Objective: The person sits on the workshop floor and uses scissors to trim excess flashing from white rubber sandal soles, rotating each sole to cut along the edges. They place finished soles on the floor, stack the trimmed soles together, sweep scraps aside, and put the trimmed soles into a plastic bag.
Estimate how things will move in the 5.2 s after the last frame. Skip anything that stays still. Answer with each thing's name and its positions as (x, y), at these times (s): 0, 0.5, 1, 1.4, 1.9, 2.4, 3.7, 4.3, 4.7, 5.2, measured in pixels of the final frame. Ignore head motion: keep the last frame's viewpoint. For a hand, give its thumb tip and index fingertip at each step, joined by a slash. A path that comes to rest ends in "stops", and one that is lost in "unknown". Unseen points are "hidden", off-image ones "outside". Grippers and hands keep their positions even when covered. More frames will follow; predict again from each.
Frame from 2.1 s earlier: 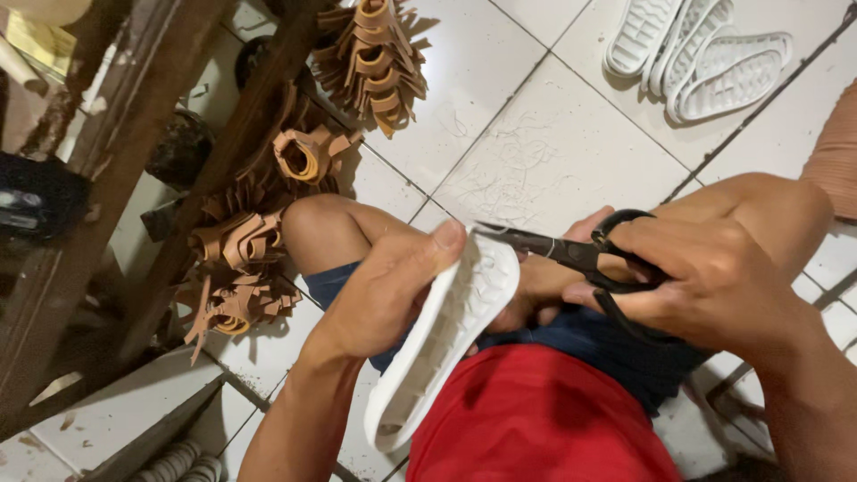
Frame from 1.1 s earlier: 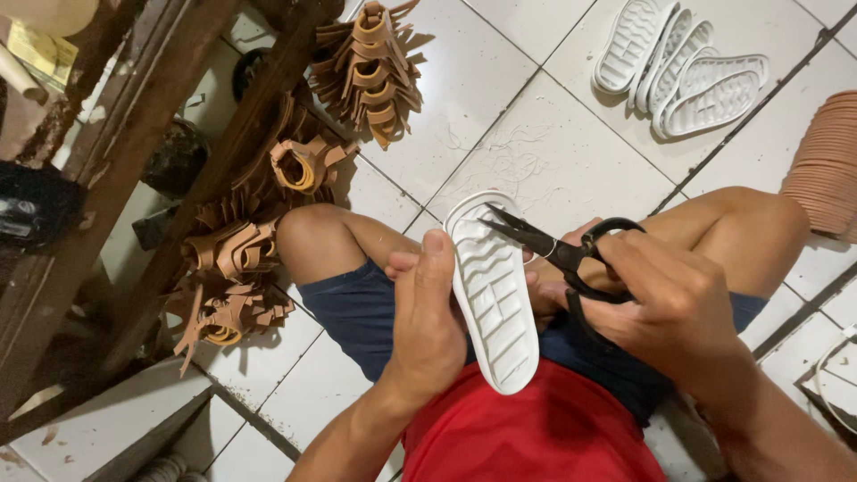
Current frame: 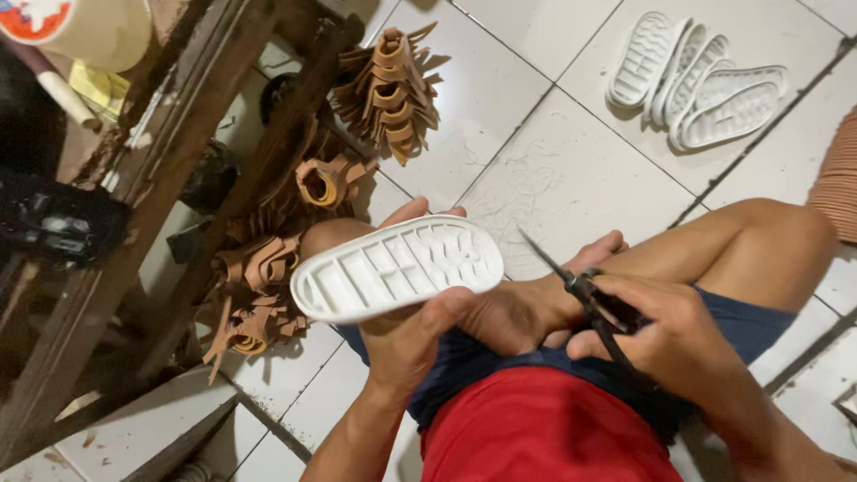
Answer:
black scissors: (584, 291) (583, 293) (586, 295) (555, 281) (573, 288) (681, 205) (545, 184) stops
white rubber sandal sole: (398, 269) (440, 287) (451, 280) (478, 297) (495, 280) (764, 137) outside outside hidden hidden
bunch of white rubber soles: (695, 83) (695, 83) (695, 83) (695, 83) (695, 83) (695, 83) outside (724, 5) outside outside
left hand: (461, 297)/(417, 209) (508, 332)/(462, 230) (497, 334)/(487, 255) (499, 368)/(509, 271) (491, 265)/(530, 256) (556, 257)/(562, 235) outside outside outside outside
right hand: (576, 351)/(587, 302) (565, 335)/(607, 313) (571, 325)/(606, 308) (573, 295)/(575, 278) (565, 319)/(556, 296) (713, 213)/(708, 200) outside outside outside outside

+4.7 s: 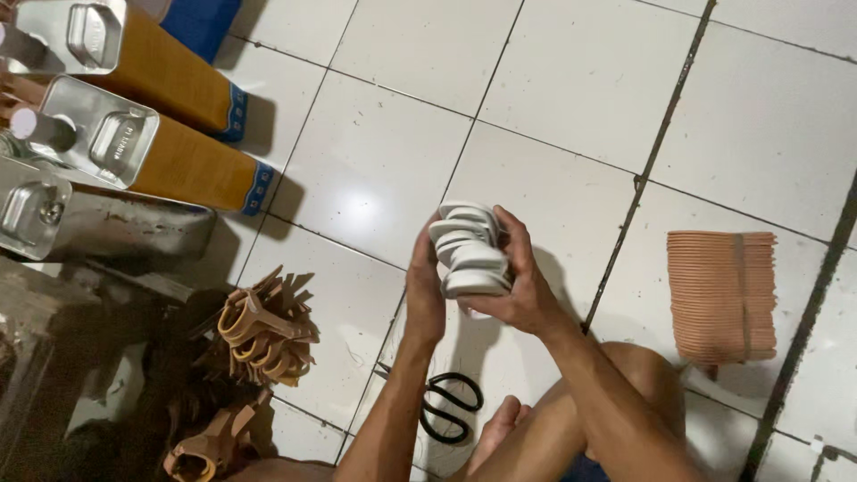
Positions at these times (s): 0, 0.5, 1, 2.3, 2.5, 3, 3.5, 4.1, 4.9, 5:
bunch of white rubber soles: (470, 250) (430, 235) (456, 234) (425, 280) (427, 277) outside outside outside outside outside
left hand: (419, 260)/(438, 216) (384, 207)/(407, 189) (470, 270)/(408, 217) (436, 359)/(359, 296) (383, 446)/(339, 391) outside outside outside outside outside
right hand: (460, 302)/(497, 207) (410, 277)/(435, 192) (437, 274)/(468, 186) (424, 320)/(443, 232) (440, 316)/(423, 237) outside outside outside outside outside

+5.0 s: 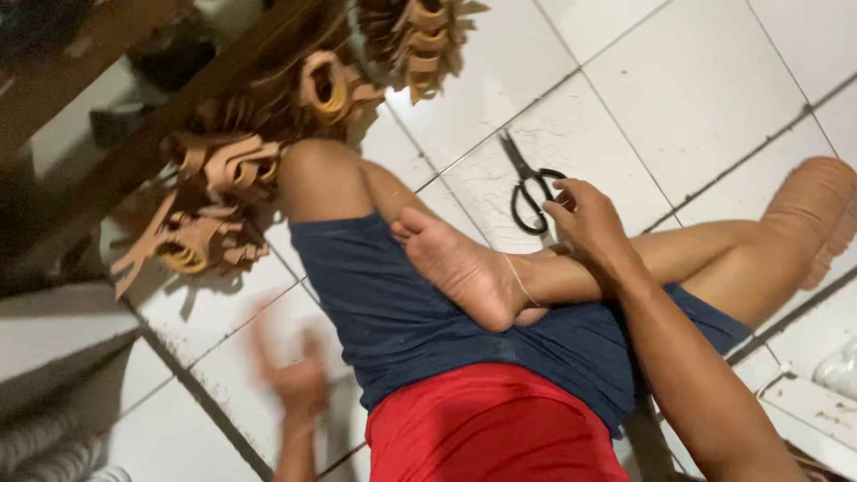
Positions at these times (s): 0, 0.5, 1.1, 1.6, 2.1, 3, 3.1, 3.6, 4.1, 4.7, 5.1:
black scissors: (530, 185) (557, 169) (604, 151) (701, 71) (679, 58) (679, 58) (679, 58) (679, 58) (679, 58) (675, 68) (686, 87)
thin rubber trimming scraps: (516, 181) (516, 181) (516, 181) (516, 181) (516, 181) (578, 24) (580, 17) (587, 2) outside (612, 18) (615, 44)
left hand: (335, 322)/(304, 298) (555, 251)/(553, 239) (519, 191)/(504, 148) (499, 158)/(517, 69) (544, 125)/(577, 55) (594, 86)/(616, 44) (563, 110)/(587, 61) (576, 47)/outside (604, 7)/outside (689, 38)/outside (601, 34)/outside
right hand: (533, 194)/(544, 173) (570, 186)/(590, 160) (601, 140)/(613, 137) (694, 52)/(736, 14) (602, 22)/outside (595, 88)/(624, 32) (595, 135)/(617, 76) outside outside (703, 34)/(748, 18) (693, 45)/(717, 20)

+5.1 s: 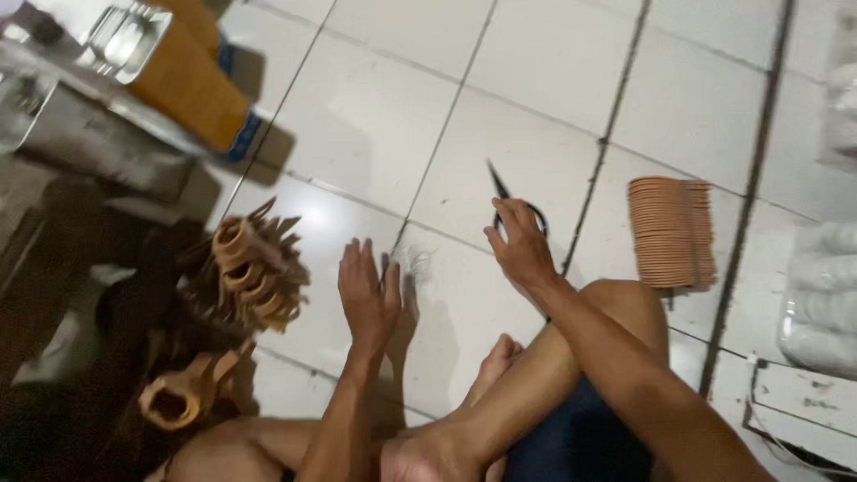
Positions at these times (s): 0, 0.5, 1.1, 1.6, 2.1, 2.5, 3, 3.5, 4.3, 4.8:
thin rubber trimming scraps: (412, 262) (395, 250) (408, 289) (408, 289) (415, 291) (410, 283) (412, 278) hidden hidden hidden
left hand: (394, 263)/(370, 237) (363, 234)/(336, 216) (375, 268)/(351, 240) (480, 359)/(493, 327) (455, 323)/(457, 280) (443, 290)/(417, 252) (409, 311)/(351, 273) (461, 334)/(405, 307) outside outside
right hand: (478, 228)/(485, 195) (379, 188)/(394, 149) (457, 300)/(458, 262) (486, 272)/(479, 257) (549, 245)/(549, 210) (540, 289)/(550, 253) (378, 315)/(378, 249) (363, 389)/(366, 341) outside outside

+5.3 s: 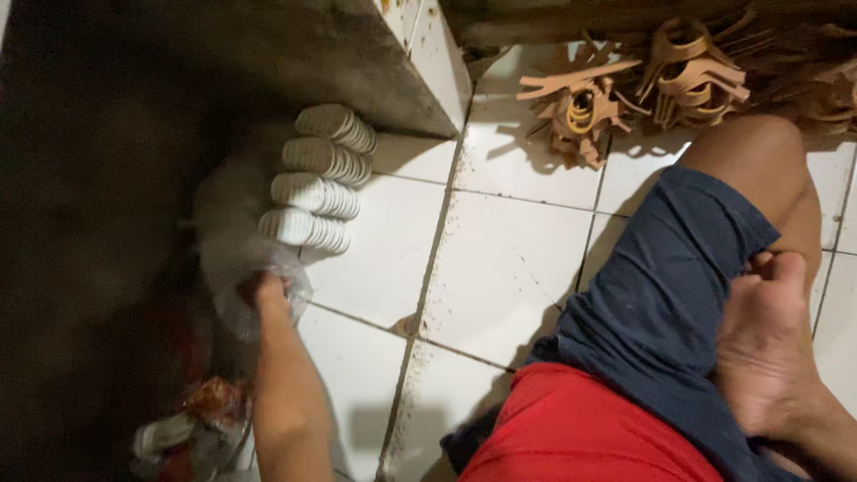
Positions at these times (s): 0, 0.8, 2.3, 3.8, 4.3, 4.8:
clear plastic bag: (248, 248) (792, 370) (843, 283) outside (772, 275) (783, 245)
left hand: (250, 250)/(259, 250) outside outside outside outside outside
right hand: (765, 257)/(736, 260) outside outside outside outside outside

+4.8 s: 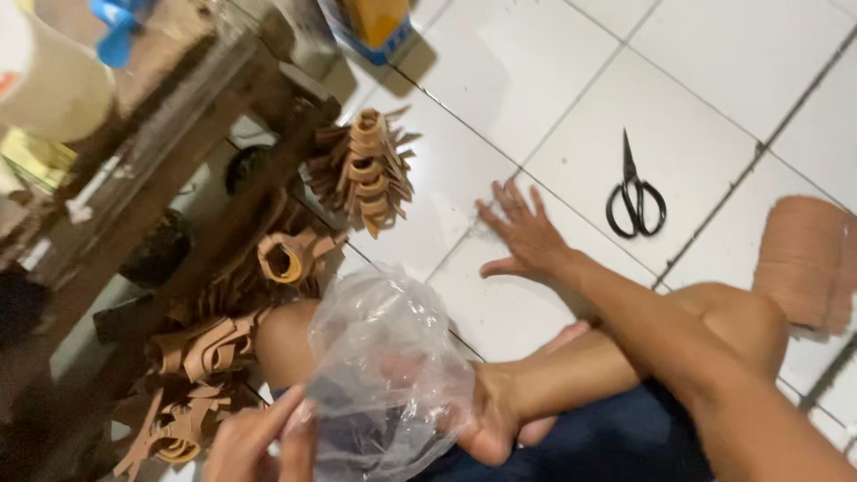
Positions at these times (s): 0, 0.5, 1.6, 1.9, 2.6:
thin rubber trimming scraps: (493, 214) (504, 234) (430, 267) hidden hidden
clear plastic bag: (388, 368) (487, 318) (435, 329) (359, 349) (372, 315)
left hand: (310, 378)/(304, 357) (459, 252)/(447, 221) (360, 286)/(356, 259) (245, 354)/(243, 331) (269, 339)/(269, 323)
right hand: (471, 279)/(467, 197) (513, 251)/(481, 231) (500, 264)/(470, 231) (556, 338)/(569, 240) (486, 340)/(449, 298)

